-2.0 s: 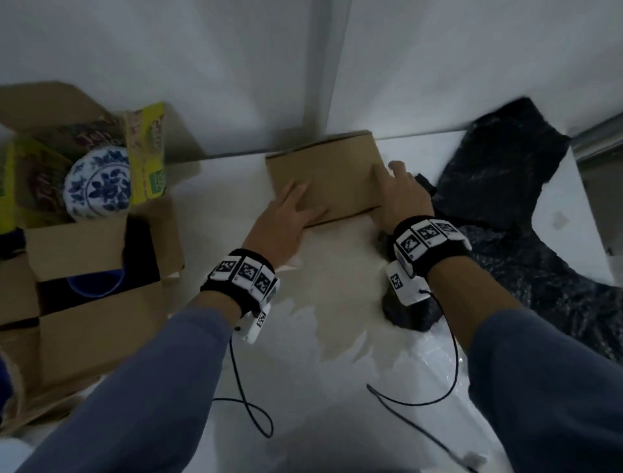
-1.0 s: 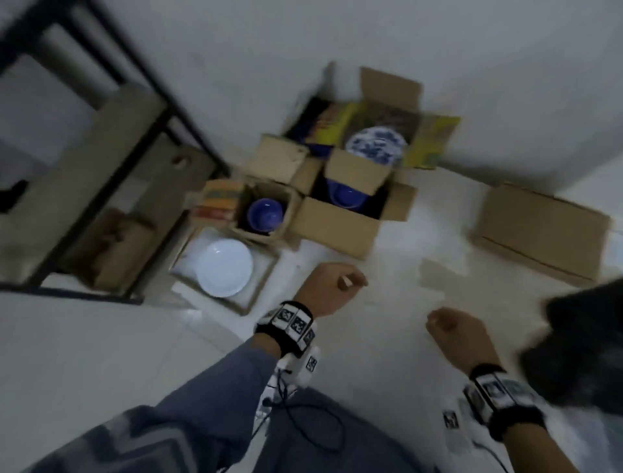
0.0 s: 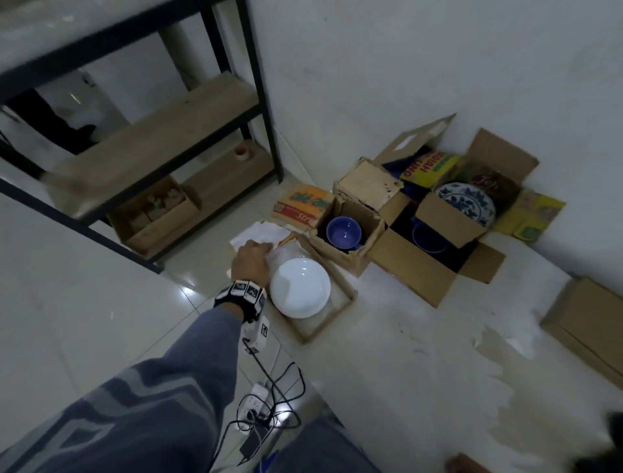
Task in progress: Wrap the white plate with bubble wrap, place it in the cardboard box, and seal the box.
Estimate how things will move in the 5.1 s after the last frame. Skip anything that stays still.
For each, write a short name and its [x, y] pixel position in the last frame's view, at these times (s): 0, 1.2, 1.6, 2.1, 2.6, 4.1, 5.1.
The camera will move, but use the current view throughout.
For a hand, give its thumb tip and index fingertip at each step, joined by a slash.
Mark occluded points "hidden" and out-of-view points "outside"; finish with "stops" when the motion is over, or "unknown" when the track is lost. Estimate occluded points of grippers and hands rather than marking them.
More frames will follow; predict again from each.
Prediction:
flat cardboard box with white-lined lid: hidden hidden [480, 424] [502, 432] [488, 423] stops
white plate: hidden hidden [519, 458] outside stops

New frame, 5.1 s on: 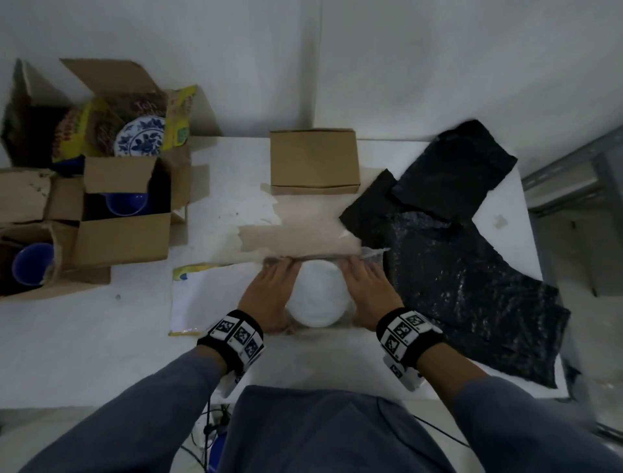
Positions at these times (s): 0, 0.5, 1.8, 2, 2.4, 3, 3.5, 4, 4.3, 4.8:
left hand: [299, 318]/[297, 266] [301, 308]/[298, 267] [309, 328]/[308, 260] [315, 316]/[306, 263] [310, 319]/[304, 257] [319, 326]/[305, 259] [311, 324]/[306, 259] [310, 325]/[305, 269] [308, 321]/[301, 271] [283, 322]/[289, 283]
right hand: [349, 313]/[346, 263] [345, 302]/[343, 272] [326, 317]/[321, 261] [307, 304]/[317, 249] [315, 325]/[315, 256] [317, 325]/[316, 267] [324, 324]/[316, 267] [326, 321]/[317, 275] [330, 323]/[315, 270] [329, 316]/[321, 269]

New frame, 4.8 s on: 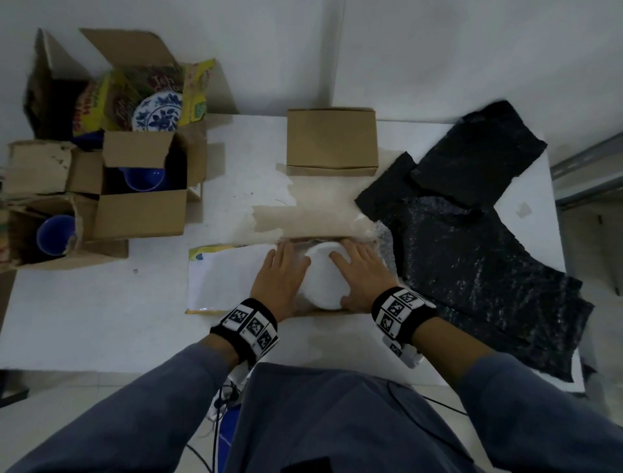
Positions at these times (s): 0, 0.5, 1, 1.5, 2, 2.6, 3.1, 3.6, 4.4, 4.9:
flat cardboard box with white-lined lid: [286, 278] [286, 278] [290, 281] [275, 291] [287, 298] [295, 295] stops
white plate: [325, 276] [325, 276] [328, 276] [302, 279] [312, 285] [312, 283] [314, 281] [315, 282] [317, 278] [321, 279]
clear bubble wrap sheet: [328, 275] [327, 275] [330, 275] [306, 276] [320, 274] stops
left hand: [295, 302]/[302, 264] [288, 306]/[307, 264] [287, 314]/[304, 271] [275, 318]/[276, 287] [312, 278]/[332, 240] [317, 278]/[332, 241] [315, 276]/[330, 239] [310, 281]/[327, 246] [316, 287]/[330, 251] [318, 282]/[333, 236]
right hand: [341, 298]/[334, 251] [340, 295]/[334, 252] [347, 297]/[353, 269] [325, 299]/[317, 270] [325, 290]/[342, 259] [306, 292]/[337, 261] [311, 277]/[336, 259] [309, 279]/[335, 260] [308, 290]/[334, 261] [316, 286]/[340, 274]

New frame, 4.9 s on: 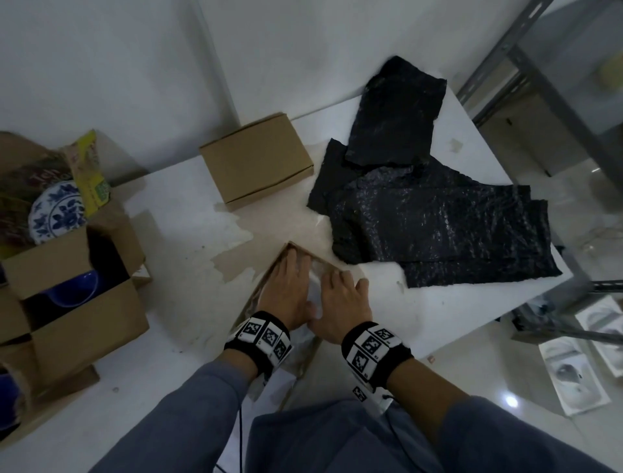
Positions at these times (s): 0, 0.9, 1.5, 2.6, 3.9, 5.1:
flat cardboard box with white-lined lid: [297, 320] [295, 316] [292, 318] [271, 330] [273, 345] [278, 347]
white plate: [311, 297] [312, 297] [312, 299] [284, 312] [294, 312] [290, 352]
clear bubble wrap sheet: [312, 293] [313, 295] [312, 297] [285, 308] [288, 315] [288, 315]
left hand: [311, 301]/[303, 250] [332, 317]/[315, 261] [333, 318]/[303, 258] [304, 356]/[269, 316] [292, 368]/[271, 363] [291, 404]/[299, 398]
right hand: [311, 308]/[327, 283] [314, 315]/[328, 280] [318, 309]/[328, 281] [304, 337]/[281, 282] [319, 305]/[303, 267] [277, 327]/[274, 329]

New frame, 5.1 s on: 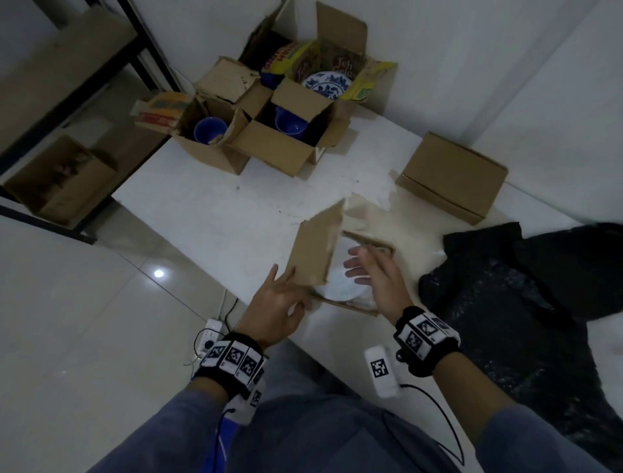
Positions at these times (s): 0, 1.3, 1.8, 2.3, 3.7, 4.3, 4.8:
flat cardboard box with white-lined lid: [336, 265] [348, 266] [345, 265] [351, 261] stops
left hand: [296, 304]/[305, 307] [321, 301]/[350, 238] [319, 298]/[351, 235] [354, 314]/[400, 254] [355, 311]/[403, 261] stops
right hand: [358, 250]/[349, 253] [382, 283]/[382, 285] [387, 280]/[383, 283] [393, 283]/[391, 283] [406, 282]/[405, 276] [405, 275]/[390, 284] [397, 273]/[385, 285]

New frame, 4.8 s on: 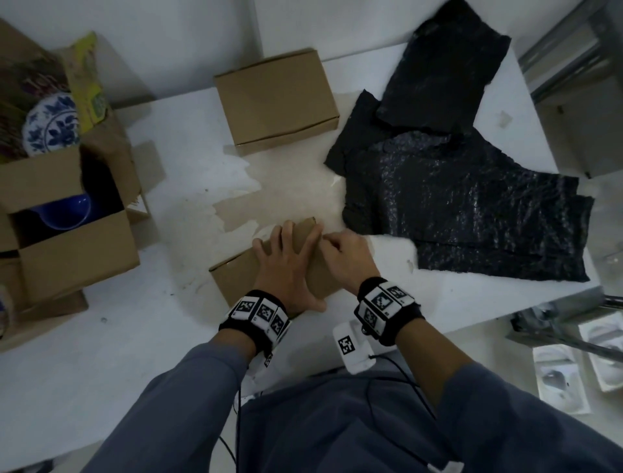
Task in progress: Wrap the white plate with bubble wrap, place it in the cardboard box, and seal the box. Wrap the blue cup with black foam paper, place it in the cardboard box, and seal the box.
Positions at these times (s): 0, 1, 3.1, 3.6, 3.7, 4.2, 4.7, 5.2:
flat cardboard box with white-lined lid: [278, 269] [277, 240] [274, 86] stops
small cardboard box with orange flap: [24, 322] [24, 322] hidden hidden hidden hidden [280, 250] [293, 215]
blue cup: outside outside hidden hidden hidden hidden [287, 245] [299, 227]
left hand: [326, 306]/[318, 224] [295, 295]/[286, 213] unknown
right hand: [323, 241]/[324, 260] [316, 220]/[328, 216] unknown

